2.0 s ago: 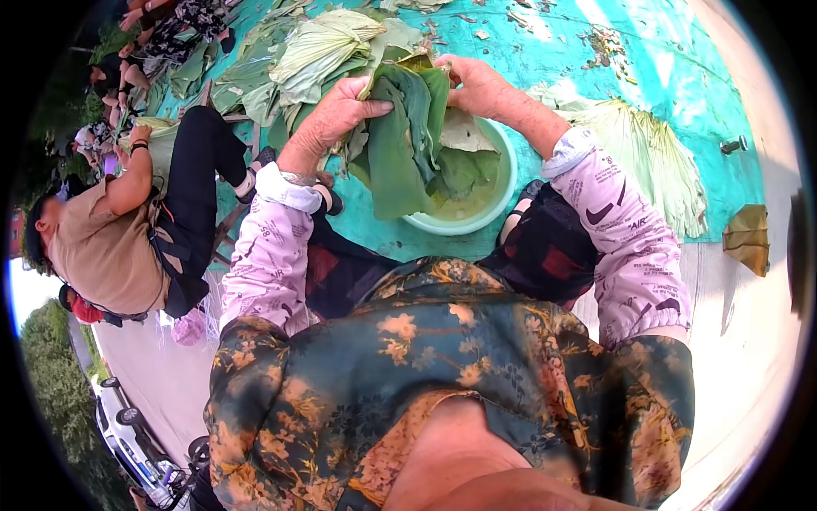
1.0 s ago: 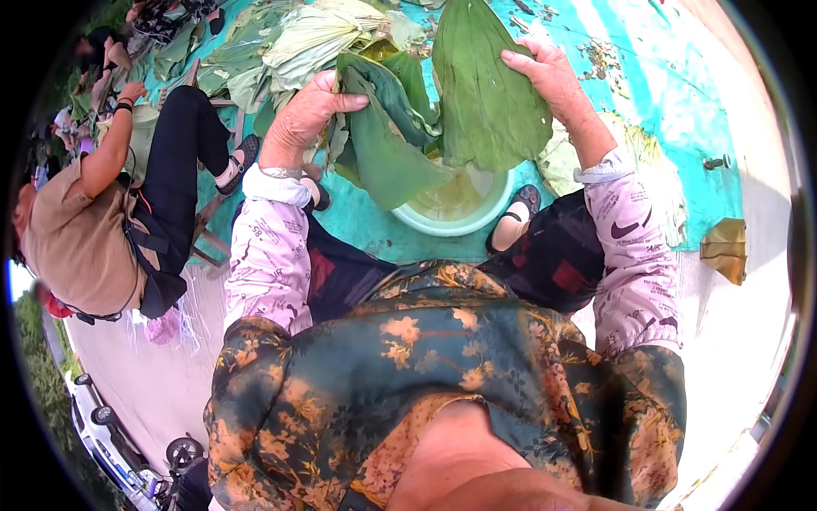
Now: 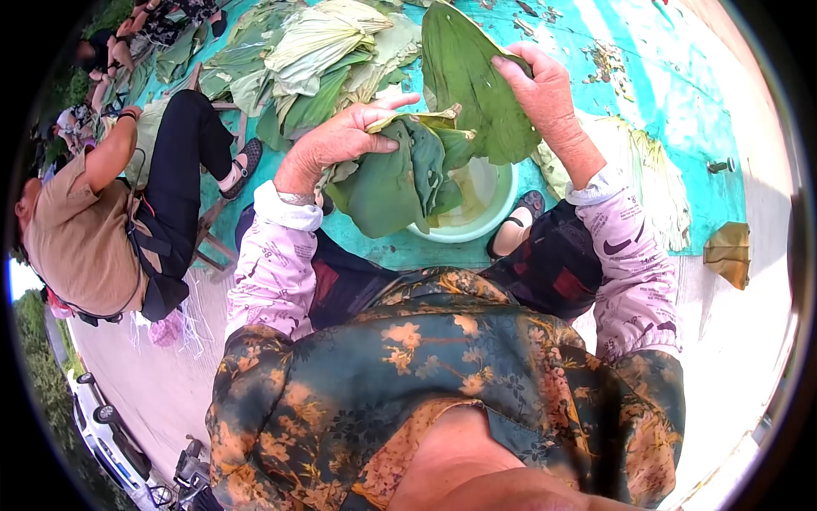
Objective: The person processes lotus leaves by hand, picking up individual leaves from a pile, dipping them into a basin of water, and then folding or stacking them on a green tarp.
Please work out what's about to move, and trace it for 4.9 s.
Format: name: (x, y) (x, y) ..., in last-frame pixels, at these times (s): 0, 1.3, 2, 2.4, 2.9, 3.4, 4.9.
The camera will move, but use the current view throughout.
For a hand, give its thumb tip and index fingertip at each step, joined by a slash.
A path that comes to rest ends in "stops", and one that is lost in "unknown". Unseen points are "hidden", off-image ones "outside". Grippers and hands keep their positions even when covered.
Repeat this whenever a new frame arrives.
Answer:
bunch of green lotus leaves: (396, 169) (367, 143) (363, 134) (369, 130) (364, 129) (343, 135) (355, 146)
folded lotus leaf: (475, 83) (501, 107) (474, 179) (481, 175) (483, 185) (475, 182) (477, 182)
left hand: (390, 150)/(419, 115) (357, 83)/(365, 65) (340, 67)/(343, 45) (346, 72)/(347, 54) (343, 83)/(340, 65) (319, 75)/(322, 53) (319, 89)/(320, 67)
right hand: (498, 61)/(502, 55) (536, 83)/(534, 74) (473, 211)/(461, 191) (477, 216)/(469, 188) (460, 180)/(460, 155) (472, 191)/(482, 164) (469, 176)/(470, 149)

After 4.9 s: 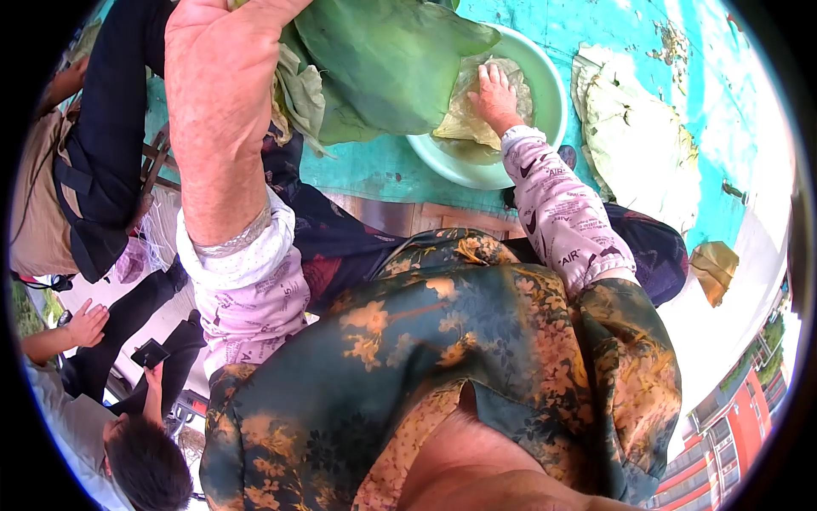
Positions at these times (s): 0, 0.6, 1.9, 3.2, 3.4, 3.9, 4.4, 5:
bunch of green lotus leaves: (377, 64) (378, 79) (372, 63) outside (370, 12) (374, 17) (389, 31) (405, 40)
folded lotus leaf: (481, 102) (482, 109) (492, 104) (511, 99) (516, 101) (512, 101) (509, 100) (504, 107)
right hand: (473, 94)/(481, 65) (493, 113)/(514, 92) (460, 122)/(457, 112) (541, 88)/(542, 75) (543, 91)/(543, 78) (541, 93)/(542, 80) (540, 93)/(541, 81) (536, 99)/(536, 88)

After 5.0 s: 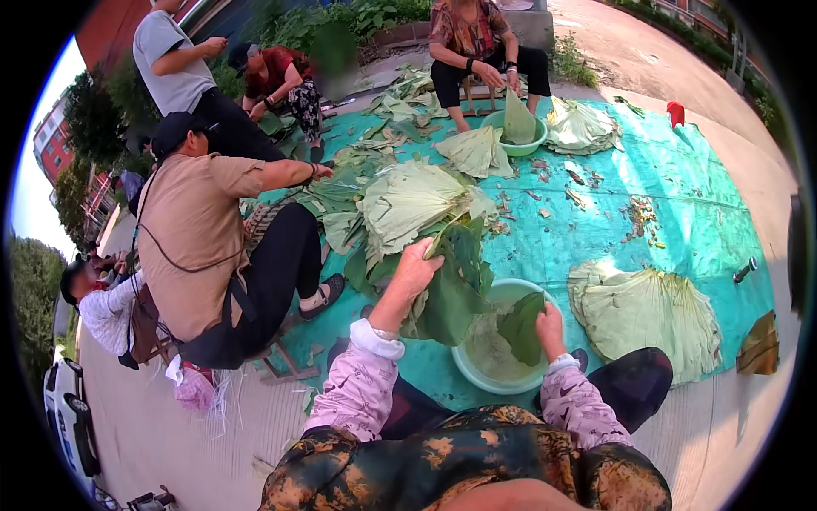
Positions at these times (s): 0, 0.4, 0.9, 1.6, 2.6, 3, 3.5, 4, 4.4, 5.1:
bunch of green lotus leaves: (453, 281) (454, 287) (455, 288) (452, 291) (454, 295) (456, 306) (473, 333) (473, 338) (472, 344) (475, 329)
folded lotus leaf: (522, 326) (524, 325) (522, 328) (520, 332) (516, 334) (516, 327) (518, 328) hidden hidden (500, 357)
left hand: (444, 259)/(449, 242) (447, 263)/(452, 249) (449, 264)/(453, 252) (451, 267)/(456, 256) (451, 269)/(454, 262) (462, 283)/(468, 274) (485, 316)/(497, 307) (483, 321)/(495, 312) (484, 328)/(492, 320) (481, 315)/(487, 307)
right hand: (541, 312)/(540, 305) (542, 312)/(541, 306) (540, 311)/(540, 306) (539, 312)/(538, 307) (538, 314)/(538, 309) (536, 307)/(535, 299) (514, 304)/(512, 292) (508, 298)/(504, 284) (502, 308)/(507, 284) (508, 309)/(507, 300)

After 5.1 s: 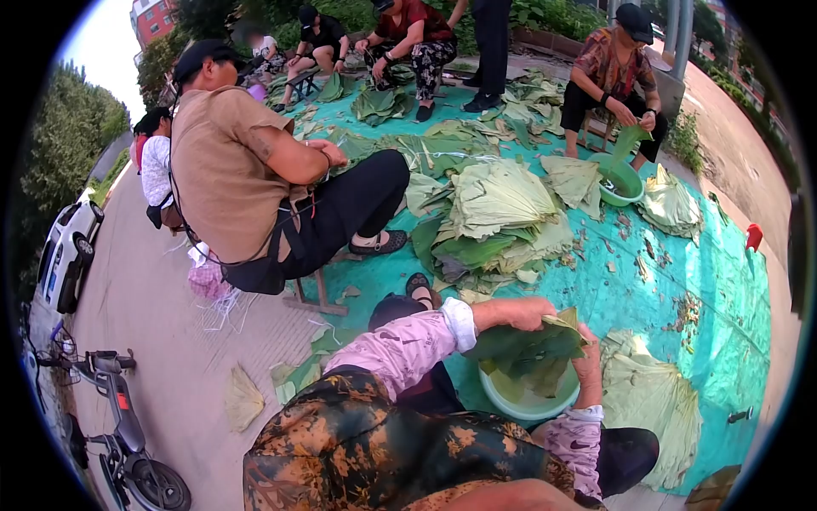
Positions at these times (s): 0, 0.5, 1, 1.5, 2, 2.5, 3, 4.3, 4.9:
bunch of green lotus leaves: (526, 342) (527, 325) (528, 320) (526, 313) (525, 315) (524, 324) (519, 332) (533, 322) (544, 323)
folded lotus leaf: (536, 377) (548, 362) (552, 350) (559, 336) (561, 333) (558, 337) (573, 325) (678, 404) (661, 381)
left hand: (537, 332)/(545, 327) (537, 310)/(544, 303) (536, 302)/(541, 297) (534, 294)/(541, 287) (533, 296)/(542, 287) (535, 305)/(540, 302) (538, 318)/(544, 316) (538, 302)/(545, 297) (545, 305)/(550, 301)
right hand: (563, 338)/(566, 329) (569, 337)/(570, 335) (559, 348)/(560, 337) (578, 344)/(578, 342) (582, 343)/(581, 342) (569, 336)/(574, 324) (580, 330)/(580, 326) (681, 406)/(684, 407) (666, 388)/(671, 389)

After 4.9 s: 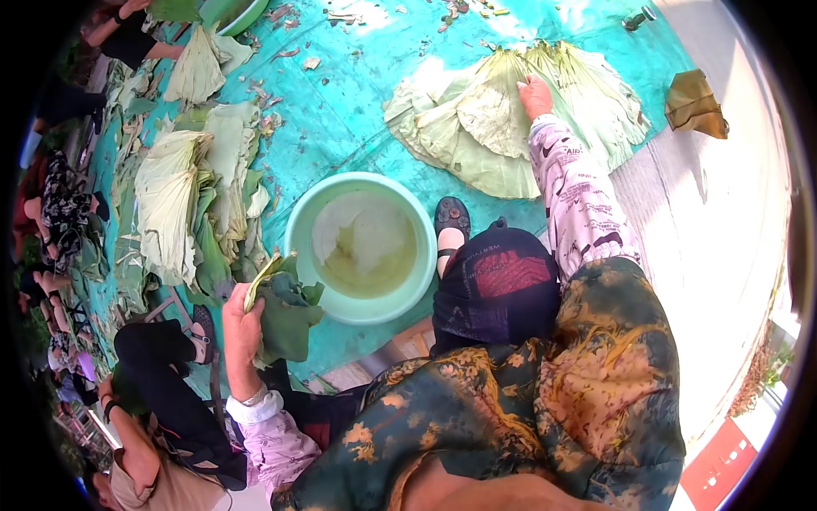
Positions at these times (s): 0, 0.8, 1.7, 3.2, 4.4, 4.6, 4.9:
bunch of green lotus leaves: (283, 310) (264, 308) (296, 349) (223, 348) (189, 345) stops
folded lotus leaf: (498, 105) (503, 121) stops
folded lotus leaf: hidden hidden (320, 349) (293, 264) (366, 213) stops
left hand: (261, 302)/(259, 289) (235, 304)/(231, 290) (275, 334)/(270, 310) (161, 350)/(151, 341) (171, 348)/(160, 336) stops
right hand: (517, 85)/(526, 77) (505, 102)/(506, 82) (275, 319)/(268, 305) (305, 249)/(293, 239) (388, 244)/(369, 227) (389, 247)/(367, 233) (384, 230)/(373, 214)

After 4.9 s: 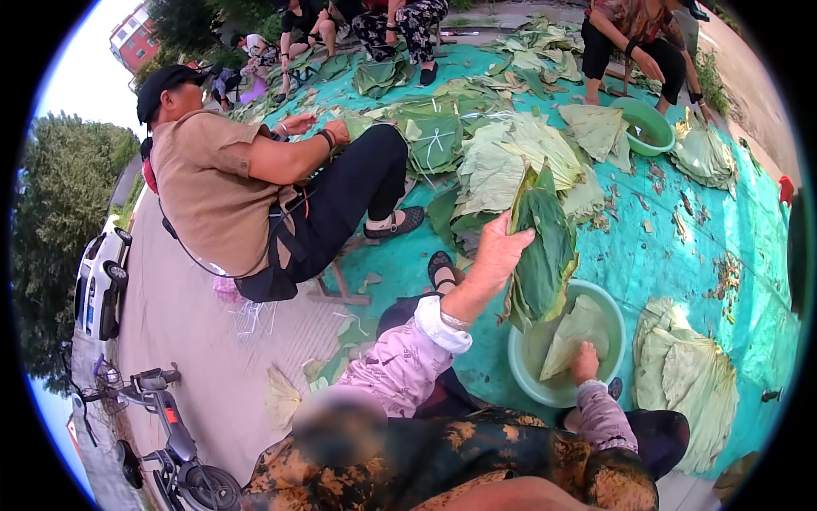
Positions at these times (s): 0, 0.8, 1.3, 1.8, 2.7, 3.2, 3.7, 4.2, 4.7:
bunch of green lotus leaves: (541, 249) (543, 246) (538, 240) (535, 244) (532, 295) (536, 275) (538, 235) stops
right hand: (575, 357)/(580, 342) (572, 344)/(592, 323) (577, 351)/(584, 341) (576, 366)/(578, 360) (579, 374)/(579, 372) (578, 372)/(578, 370) (573, 376)/(573, 374) (573, 373)/(573, 369) (546, 358)/(541, 352)

